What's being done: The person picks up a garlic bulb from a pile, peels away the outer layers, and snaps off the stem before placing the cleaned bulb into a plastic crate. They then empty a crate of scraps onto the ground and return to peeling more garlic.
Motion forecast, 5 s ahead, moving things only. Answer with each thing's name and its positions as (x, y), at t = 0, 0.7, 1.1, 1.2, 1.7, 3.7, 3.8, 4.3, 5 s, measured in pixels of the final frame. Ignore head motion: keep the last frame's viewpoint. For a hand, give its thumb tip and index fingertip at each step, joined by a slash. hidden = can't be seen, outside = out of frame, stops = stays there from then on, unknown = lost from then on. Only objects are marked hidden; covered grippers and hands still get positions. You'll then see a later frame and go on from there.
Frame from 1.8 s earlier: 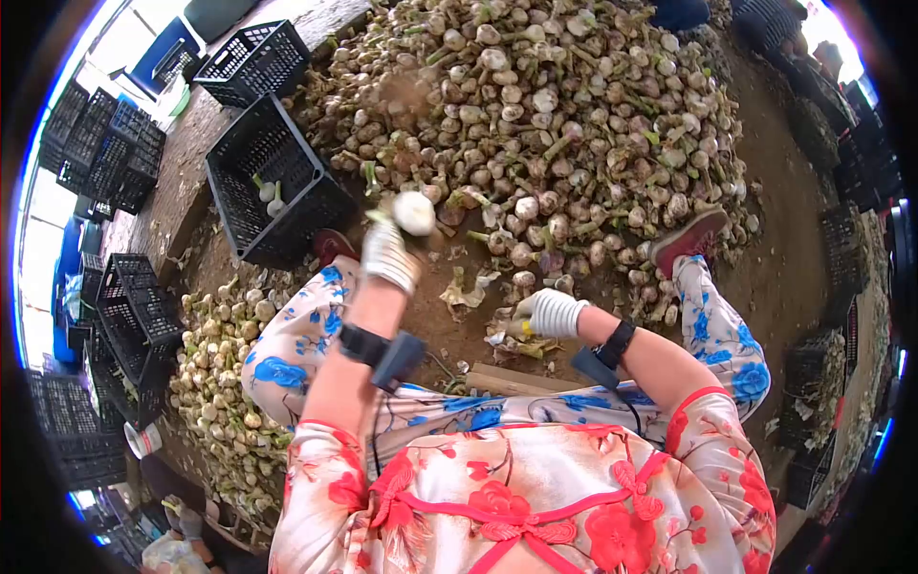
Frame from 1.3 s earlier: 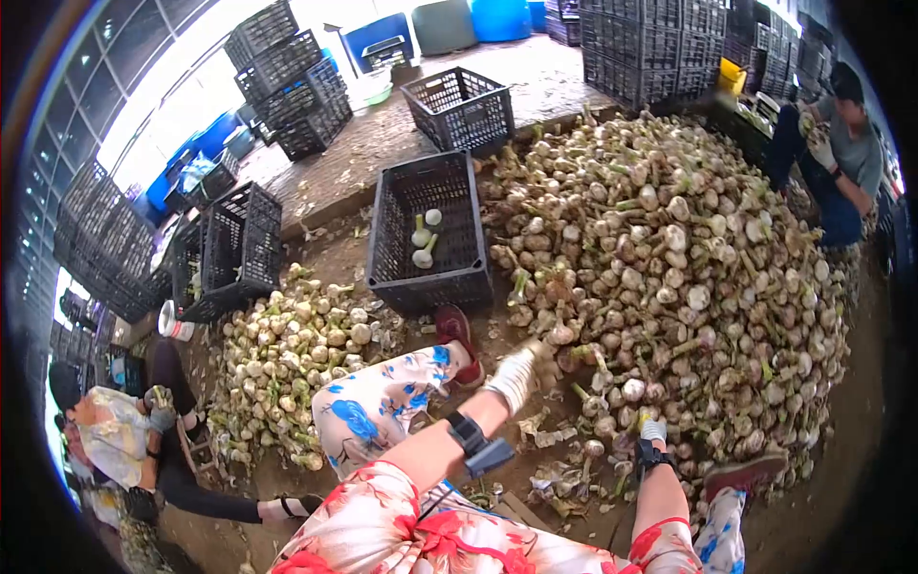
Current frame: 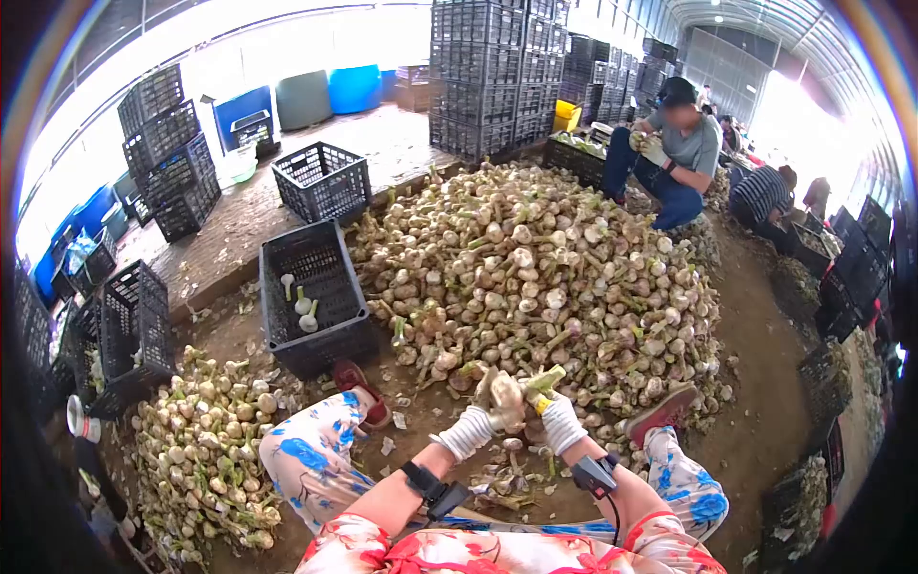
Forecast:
garlic bulb with stem: (509, 392) (499, 383) (490, 391) (485, 390) (482, 385) (337, 311) stops
garlic bulb with stem: hidden hidden hidden hidden hidden hidden (501, 412) (499, 394) (494, 395)
left hand: (516, 407)/(506, 384) (498, 394)/(491, 366) (486, 378)/(490, 369) (486, 372)/(488, 366) (477, 364)/(487, 363) (429, 368)/(427, 364) (473, 394)/(466, 376) (497, 393)/(502, 383) (484, 380)/(495, 379)
right hand: (529, 392)/(524, 389) (528, 388)/(521, 381) (522, 390)/(511, 386) (521, 385)/(513, 384) (516, 430)/(516, 410) (514, 421)/(515, 414) (510, 406)/(509, 402) (510, 385)/(510, 383) (514, 390)/(512, 385)

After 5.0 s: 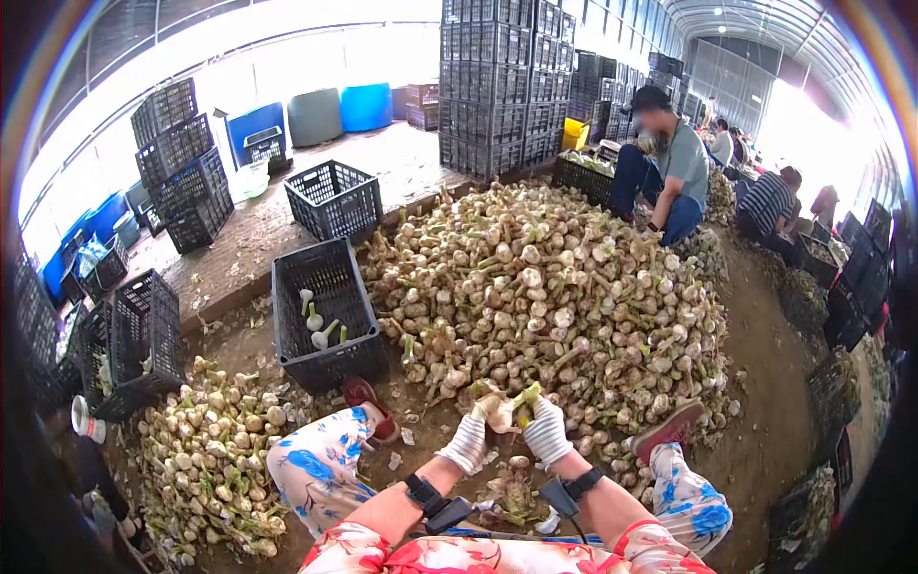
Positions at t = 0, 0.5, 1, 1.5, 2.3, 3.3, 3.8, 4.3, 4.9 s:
garlic bulb with stem: (501, 412) (504, 407) (500, 382) (492, 393) (500, 404) (477, 423) (427, 400) (348, 297) (348, 297)
left hand: (491, 398)/(502, 397) (516, 421)/(492, 390) (510, 397)/(505, 376) (496, 385)/(495, 374) (502, 394)/(506, 385) (473, 391)/(487, 395) (418, 372)/(437, 380) (428, 372)/(434, 377) (495, 380)/(497, 380)
right hand: (520, 408)/(518, 403) (520, 407)/(519, 401) (525, 395)/(524, 383) (516, 403)/(513, 399) (522, 404)/(524, 393) (507, 447)/(516, 441) (501, 485)/(508, 485) (531, 406)/(542, 416) (499, 397)/(508, 384)

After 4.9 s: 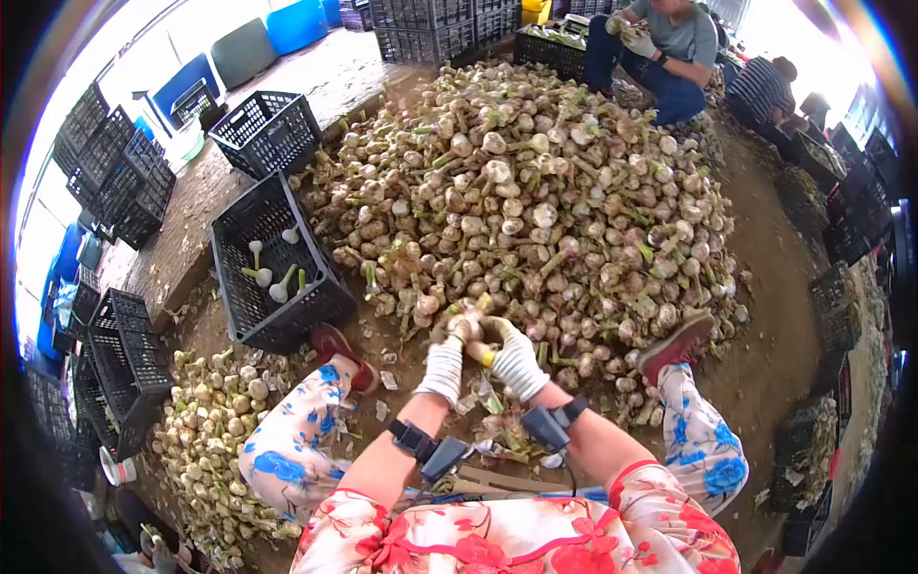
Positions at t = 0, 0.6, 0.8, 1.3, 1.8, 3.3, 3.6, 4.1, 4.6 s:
garlic bulb with stem: (465, 324) (506, 370) (533, 365) (538, 359) (510, 371) (485, 362) (451, 361) (305, 274) (305, 274)
garlic bulb with stem: hidden hidden hidden hidden hidden hidden hidden (537, 370) (493, 353)
left hand: (463, 322)/(467, 318) (501, 364)/(528, 372) (560, 386)/(564, 376) (523, 345)/(551, 357) (496, 368)/(502, 350) (465, 341)/(485, 345) (433, 346)/(449, 351) (418, 320)/(428, 327) (492, 356)/(486, 328)
right hand: (472, 345)/(482, 323) (538, 366)/(534, 362) (557, 360)/(552, 355) (568, 363)/(561, 352) (563, 359)/(551, 360) (519, 408)/(517, 376) (496, 439)/(489, 428) (534, 355)/(550, 347) (501, 343)/(498, 337)

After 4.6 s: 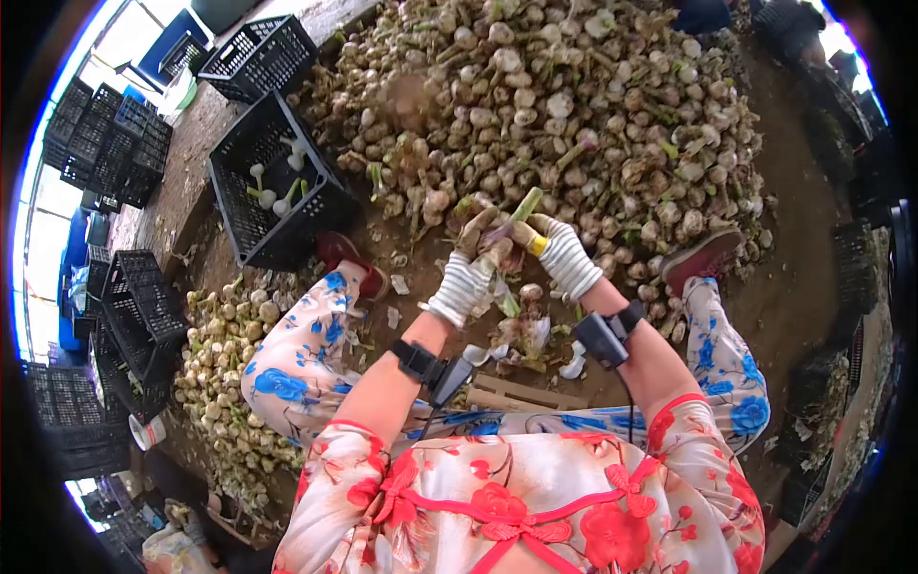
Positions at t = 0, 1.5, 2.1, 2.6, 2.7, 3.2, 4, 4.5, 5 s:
garlic bulb with stem: (505, 241) (499, 257) (500, 235) (475, 227) (489, 239) (467, 220) (470, 215) (479, 232) (265, 138)
left hand: (504, 243)/(497, 212) (497, 238)/(538, 273) (488, 289)/(494, 226) (478, 237)/(475, 222) (489, 263)/(496, 244) (437, 207)/(457, 211) (434, 213)/(449, 217) (438, 218)/(458, 220) (266, 191)/(288, 188)
right hand: (514, 228)/(510, 224) (550, 280)/(551, 257) (564, 242)/(549, 234) (544, 243)/(535, 239) (540, 243)/(534, 241) (517, 319)/(520, 258) (561, 285)/(556, 263) (550, 234)/(554, 231) (540, 309)/(532, 296)

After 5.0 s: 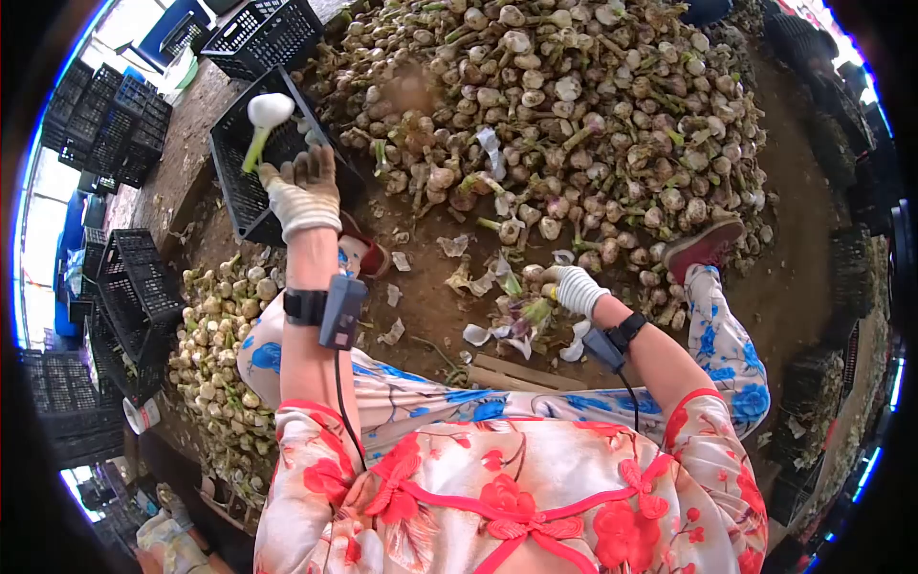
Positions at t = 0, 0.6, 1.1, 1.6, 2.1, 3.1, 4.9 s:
garlic bulb with stem: (268, 112) (283, 151) stops
garlic bulb with stem: hidden (536, 211) (526, 222) (511, 239) (521, 246) (494, 224) (274, 30)
left hand: (270, 159)/(294, 156) (537, 200)/(518, 186) (479, 207)/(470, 198) (507, 234)/(512, 209) (508, 229)/(529, 223) (510, 239)/(497, 207) (231, 81)/(288, 101)
right hand: (545, 287)/(537, 275) (539, 198)/(533, 197) (541, 248)/(536, 245) (526, 219)/(512, 206) (548, 229)/(534, 226) (557, 201)/(550, 187) (549, 265)/(556, 254)

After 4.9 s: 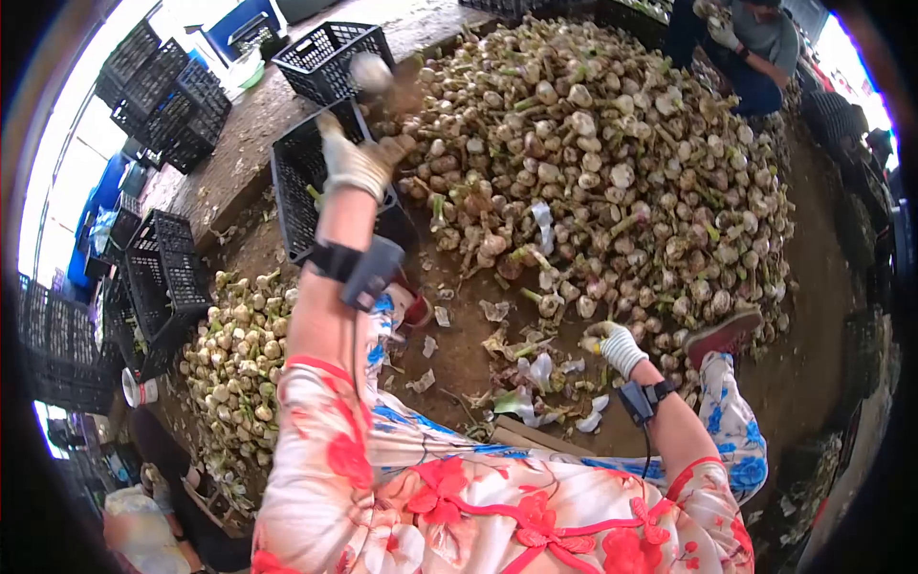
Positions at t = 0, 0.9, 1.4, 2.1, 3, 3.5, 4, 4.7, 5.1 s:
garlic bulb with stem: hidden (525, 269) (553, 311) (543, 288) (532, 302) (508, 300) hidden hidden hidden
left hand: (323, 115)/(371, 147) (525, 269)/(518, 244) (552, 282)/(563, 291) (562, 314)/(532, 263) (524, 286)/(527, 276) (482, 276)/(499, 282) (425, 224)/(438, 224) (720, 269)/(727, 261) (748, 341)/(743, 329)
right hand: (584, 344)/(591, 334) (552, 253)/(551, 244) (580, 306)/(575, 297) (585, 313)/(579, 297) (581, 329)/(585, 326) (530, 340)/(526, 337) (804, 368)/(803, 347) (685, 551)/(684, 549) (759, 525)/(760, 517)

